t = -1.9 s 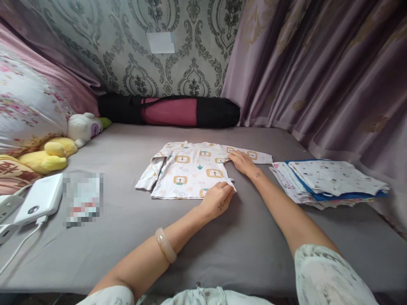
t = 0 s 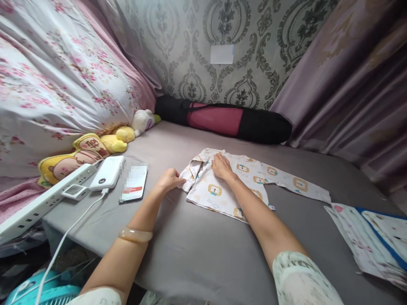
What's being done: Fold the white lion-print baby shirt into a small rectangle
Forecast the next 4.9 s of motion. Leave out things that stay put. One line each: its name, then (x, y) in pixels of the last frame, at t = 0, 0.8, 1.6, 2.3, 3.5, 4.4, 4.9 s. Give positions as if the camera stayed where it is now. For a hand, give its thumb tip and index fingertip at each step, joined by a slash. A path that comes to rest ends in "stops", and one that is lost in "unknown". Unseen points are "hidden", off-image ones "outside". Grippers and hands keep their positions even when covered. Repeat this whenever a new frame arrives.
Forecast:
left hand: (185, 181)/(180, 182) (163, 139)/(163, 139) (174, 140)/(170, 137) (188, 151)/(187, 147) (199, 160)/(201, 161) (219, 173)/(218, 168) (227, 183)/(222, 171)
right hand: (213, 161)/(212, 158) (206, 157)/(212, 152) (208, 158)/(212, 152) (209, 158)/(212, 152) (191, 197)/(191, 195) (236, 172)/(237, 167) (239, 171)/(243, 166)

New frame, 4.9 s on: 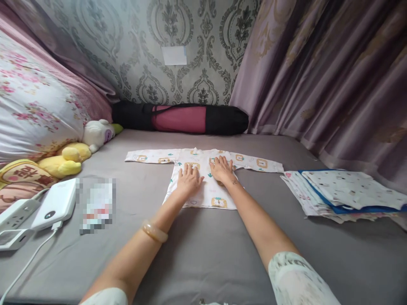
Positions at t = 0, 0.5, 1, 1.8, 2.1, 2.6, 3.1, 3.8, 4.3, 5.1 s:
left hand: (202, 177)/(196, 167) (207, 184)/(197, 173) (196, 179)/(188, 171) (195, 178)/(187, 170) (197, 179)/(188, 170) (202, 180)/(197, 170) (209, 188)/(207, 177) (211, 188)/(208, 178) (223, 163)/(224, 159) (233, 165)/(233, 158)
right hand: (211, 163)/(215, 159) (210, 156)/(215, 150) (190, 160)/(190, 153) (198, 151)/(202, 145) (216, 158)/(223, 152) (213, 172)/(214, 163) (213, 191)/(211, 178) (241, 169)/(236, 161) (267, 166)/(270, 162) (266, 149)/(268, 150)

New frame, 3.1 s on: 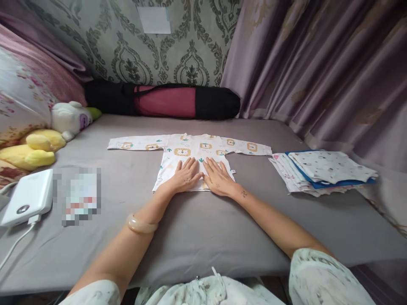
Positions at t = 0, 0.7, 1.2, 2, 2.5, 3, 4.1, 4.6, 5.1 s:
left hand: (200, 172)/(199, 162) (203, 172)/(200, 162) (214, 147)/(216, 143) (225, 149)/(224, 143) (227, 150)/(225, 141) unknown
right hand: (204, 175)/(203, 162) (232, 152)/(228, 145) (257, 149)/(261, 145) (257, 132)/(259, 133) (246, 112)/(249, 112) (224, 113)/(226, 113) (187, 134)/(187, 135) (216, 133)/(212, 129) (209, 140)/(216, 135)

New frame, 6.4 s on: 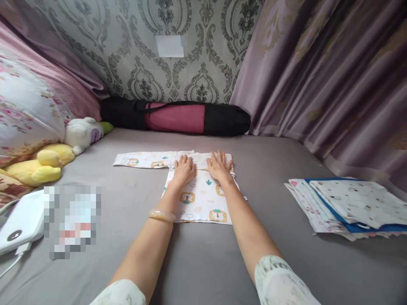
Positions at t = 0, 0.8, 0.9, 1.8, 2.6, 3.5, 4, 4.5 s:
left hand: (194, 165)/(191, 159) (181, 161)/(184, 155) (179, 160)/(182, 153) (180, 159)/(183, 151) (191, 166)/(193, 165) (157, 156)/(156, 155) unknown
right hand: (207, 159)/(211, 153) (185, 162)/(186, 155) (183, 163)/(184, 156) (188, 152)/(190, 146) (215, 157)/(220, 151) (187, 165)/(188, 157) (165, 166)/(166, 164) (168, 167)/(164, 168)

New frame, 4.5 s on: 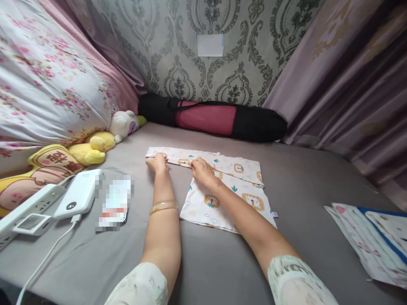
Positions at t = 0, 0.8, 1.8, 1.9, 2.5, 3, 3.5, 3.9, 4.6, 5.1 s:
left hand: (162, 155)/(161, 153) (165, 143)/(163, 145) (205, 134)/(201, 139) (212, 138)/(207, 142) (227, 162)/(228, 160) (204, 168)/(204, 155) (200, 171)/(205, 160) (201, 172)/(203, 161) (220, 164)/(216, 156) (220, 160)/(215, 153)
right hand: (195, 167)/(190, 167) (200, 160)/(200, 158) (202, 158)/(205, 149) (215, 153)/(214, 149) (246, 154)/(234, 155) (241, 163)/(243, 155) (249, 166)/(250, 159) (254, 167)/(259, 158) (224, 167)/(221, 159) (229, 165)/(229, 158)

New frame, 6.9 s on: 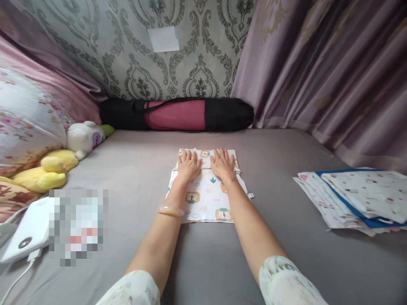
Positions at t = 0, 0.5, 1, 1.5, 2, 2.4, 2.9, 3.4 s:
left hand: (199, 159)/(193, 152) (190, 157)/(192, 153) (177, 156)/(180, 148) (167, 156)/(170, 147) (172, 165)/(174, 160) (176, 170)/(175, 168) (171, 171)/(173, 169) (171, 159)/(175, 158)
right hand: (213, 155)/(216, 149) (199, 157)/(202, 149) (191, 157)/(194, 149) (181, 157)/(184, 150) (182, 148)/(182, 150) (181, 148)/(182, 150) (181, 148)/(180, 146) (175, 156)/(178, 149)

